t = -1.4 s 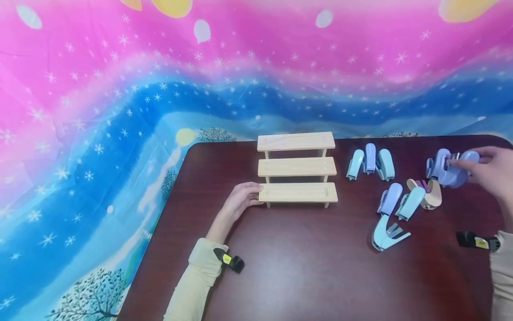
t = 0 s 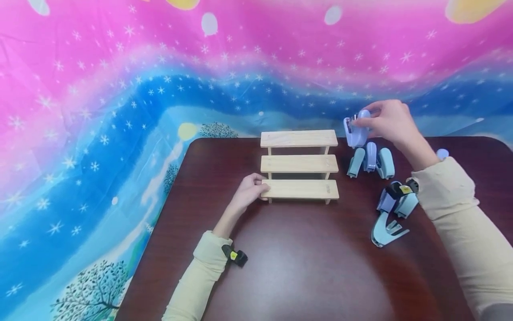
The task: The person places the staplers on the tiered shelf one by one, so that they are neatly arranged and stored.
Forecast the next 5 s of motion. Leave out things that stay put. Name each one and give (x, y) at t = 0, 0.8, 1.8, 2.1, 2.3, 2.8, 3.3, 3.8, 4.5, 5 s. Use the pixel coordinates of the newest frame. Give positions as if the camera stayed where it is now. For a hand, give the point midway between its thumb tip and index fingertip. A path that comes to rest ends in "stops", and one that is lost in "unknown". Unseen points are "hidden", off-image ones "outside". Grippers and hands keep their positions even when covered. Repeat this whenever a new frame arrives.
lavender stapler: (358, 130) (331, 128) stops
mint green stapler: (386, 163) (386, 163) (386, 163) (386, 163) (386, 163) (386, 163) (387, 162) (391, 156) (392, 133) (378, 119)
right hand: (361, 116) (331, 117) (376, 139) (393, 143) (398, 143) (395, 149) (393, 163) (395, 158) (399, 128) (386, 115)

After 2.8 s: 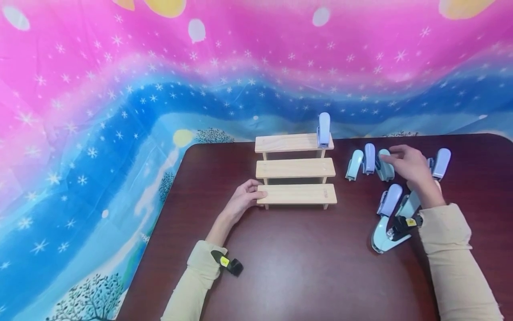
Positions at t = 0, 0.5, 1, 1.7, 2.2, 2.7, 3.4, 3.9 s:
mint green stapler: (385, 166) (385, 165) (388, 159) (387, 135) (372, 121) (357, 114) (313, 123) (298, 134)
right hand: (393, 150) (392, 164) (394, 159) (396, 129) (381, 116) (365, 110) (320, 117) (303, 128)

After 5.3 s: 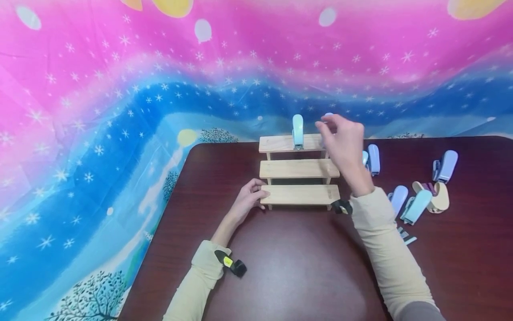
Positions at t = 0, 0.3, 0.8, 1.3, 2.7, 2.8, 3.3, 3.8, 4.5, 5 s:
lavender stapler: (374, 160) (374, 160) (374, 160) (374, 160) (376, 160) (377, 160) (381, 145) (378, 130) (359, 122) (341, 118)
right hand: (323, 120) (356, 118) (385, 126) (386, 138) (381, 157) (382, 156) (390, 138) (387, 121) (367, 114) (349, 109)

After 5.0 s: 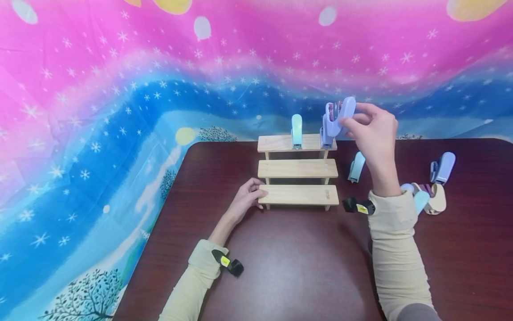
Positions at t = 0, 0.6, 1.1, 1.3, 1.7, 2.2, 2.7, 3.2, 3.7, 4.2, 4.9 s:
lavender stapler: (340, 118) (316, 117) (296, 125) (286, 130) (275, 132) (269, 133) stops
right hand: (348, 109) (323, 111) (303, 116) (293, 120) (281, 122) (270, 128) (278, 124) (366, 133) (430, 134) (458, 144) (464, 152)

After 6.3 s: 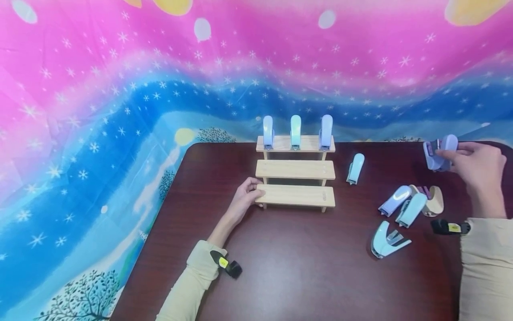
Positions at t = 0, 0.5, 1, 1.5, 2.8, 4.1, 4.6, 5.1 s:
lavender stapler: (441, 153) (442, 148) (426, 146) (401, 149) (338, 167) (331, 165) stops
right hand: (455, 148) (454, 140) (436, 138) (410, 141) (343, 160) (339, 159) (363, 148) (369, 151)

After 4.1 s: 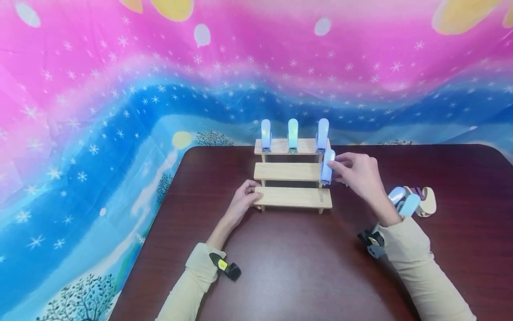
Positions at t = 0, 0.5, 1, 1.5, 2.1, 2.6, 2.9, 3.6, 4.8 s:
mint green stapler: (350, 171) (350, 171) (350, 171) (350, 171) (350, 171) (350, 171) (349, 170) (346, 173) (363, 153)
right hand: (335, 160) (358, 150) (364, 153) (365, 158) (361, 161) (356, 165) (354, 170) (354, 173) (374, 145)

